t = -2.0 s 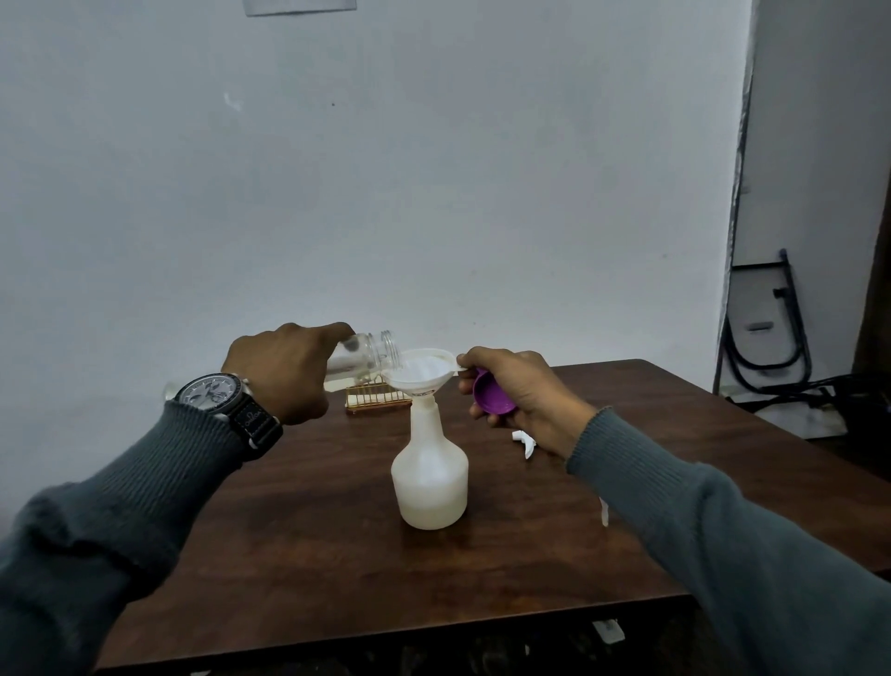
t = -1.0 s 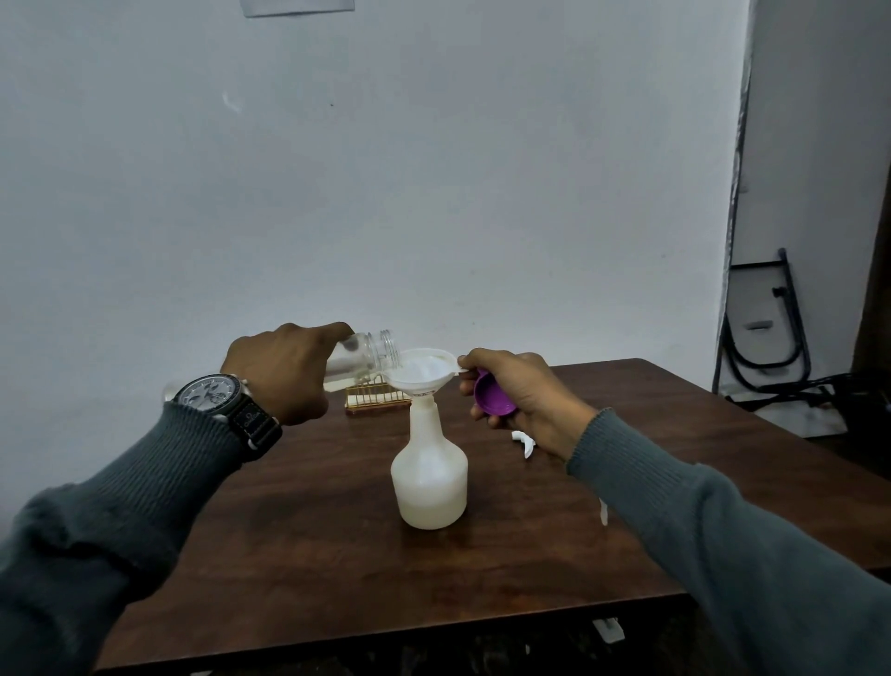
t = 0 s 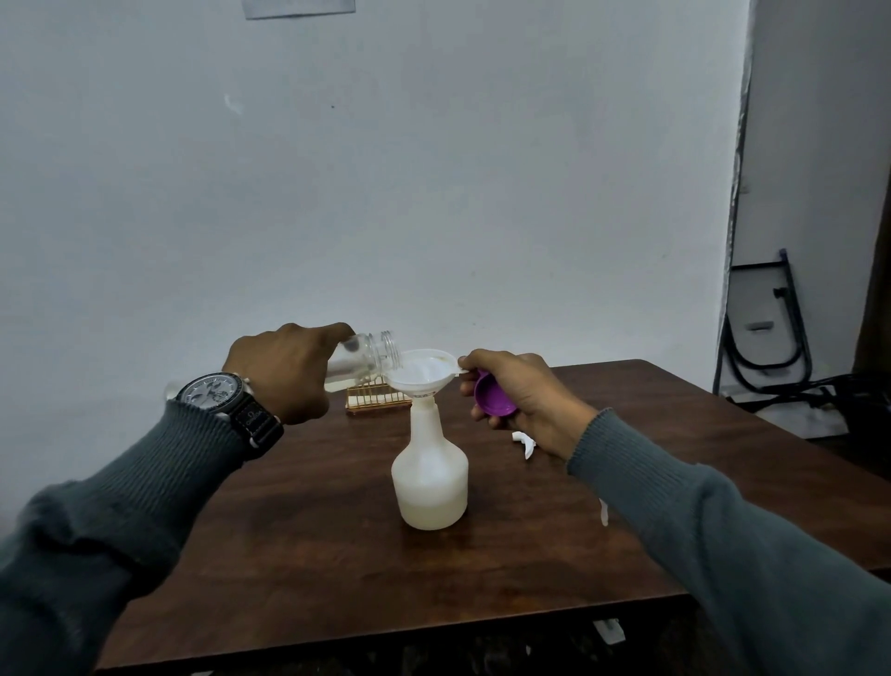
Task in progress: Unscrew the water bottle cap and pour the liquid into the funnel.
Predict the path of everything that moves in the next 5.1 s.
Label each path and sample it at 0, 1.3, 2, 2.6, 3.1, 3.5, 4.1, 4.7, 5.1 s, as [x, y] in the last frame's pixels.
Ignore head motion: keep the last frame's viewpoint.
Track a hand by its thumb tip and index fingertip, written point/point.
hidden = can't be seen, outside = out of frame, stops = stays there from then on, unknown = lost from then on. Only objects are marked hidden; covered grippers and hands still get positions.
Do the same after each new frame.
clear plastic water bottle: [330, 362] [330, 363] [330, 363] [302, 371] [298, 372] [295, 371] stops

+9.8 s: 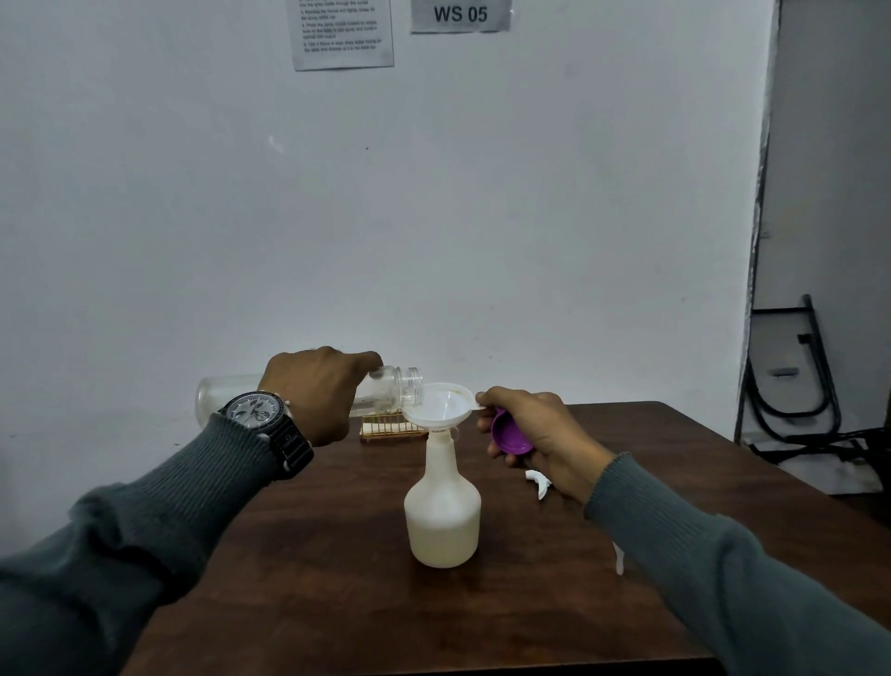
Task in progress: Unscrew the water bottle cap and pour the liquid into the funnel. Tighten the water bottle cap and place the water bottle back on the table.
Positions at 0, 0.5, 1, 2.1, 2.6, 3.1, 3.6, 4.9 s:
clear plastic water bottle: [310, 393] [310, 392] [311, 391] [312, 386] [313, 381] [324, 359] [353, 335] [319, 430]
purple bottle cap: [512, 432] [511, 431] [511, 433] [510, 432] [511, 432] [513, 434] [508, 430] [533, 452]
left hand: [335, 388]/[388, 351] [335, 387]/[387, 351] [337, 386]/[389, 352] [338, 381]/[390, 350] [340, 374]/[391, 346] [357, 369]/[399, 341] [371, 354]/[413, 359] [390, 426]/[348, 398]
right hand: [477, 400]/[478, 414] [476, 400]/[476, 411] [477, 400]/[478, 412] [475, 399]/[477, 413] [476, 399]/[477, 413] [477, 402]/[480, 413] [472, 397]/[474, 410] [524, 431]/[513, 437]

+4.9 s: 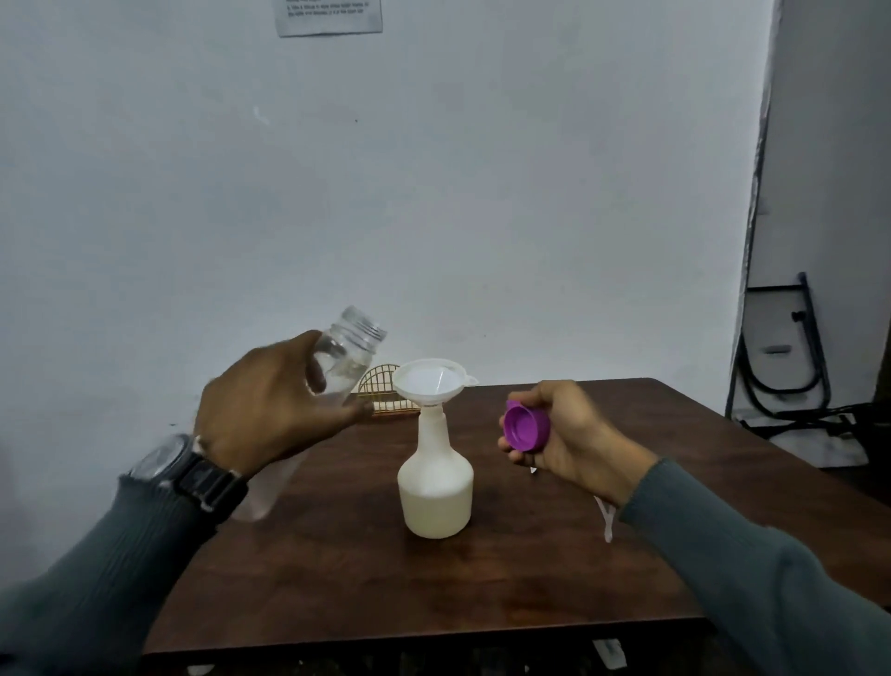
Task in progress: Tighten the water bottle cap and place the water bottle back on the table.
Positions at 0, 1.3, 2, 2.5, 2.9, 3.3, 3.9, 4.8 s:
clear plastic water bottle: [309, 404] [446, 490] stops
purple bottle cap: [525, 425] [437, 378] [439, 389] [437, 387] [436, 389] [431, 396] [436, 388] [438, 390]
left hand: [381, 399]/[338, 372] [495, 476]/[454, 447] [490, 476]/[454, 448] stops
right hand: [515, 405]/[505, 411] [457, 396]/[404, 374] [466, 399]/[405, 388] [418, 412]/[442, 387] [412, 411]/[432, 383] [389, 348]/[494, 377] [382, 394]/[448, 384] [406, 399]/[403, 374]

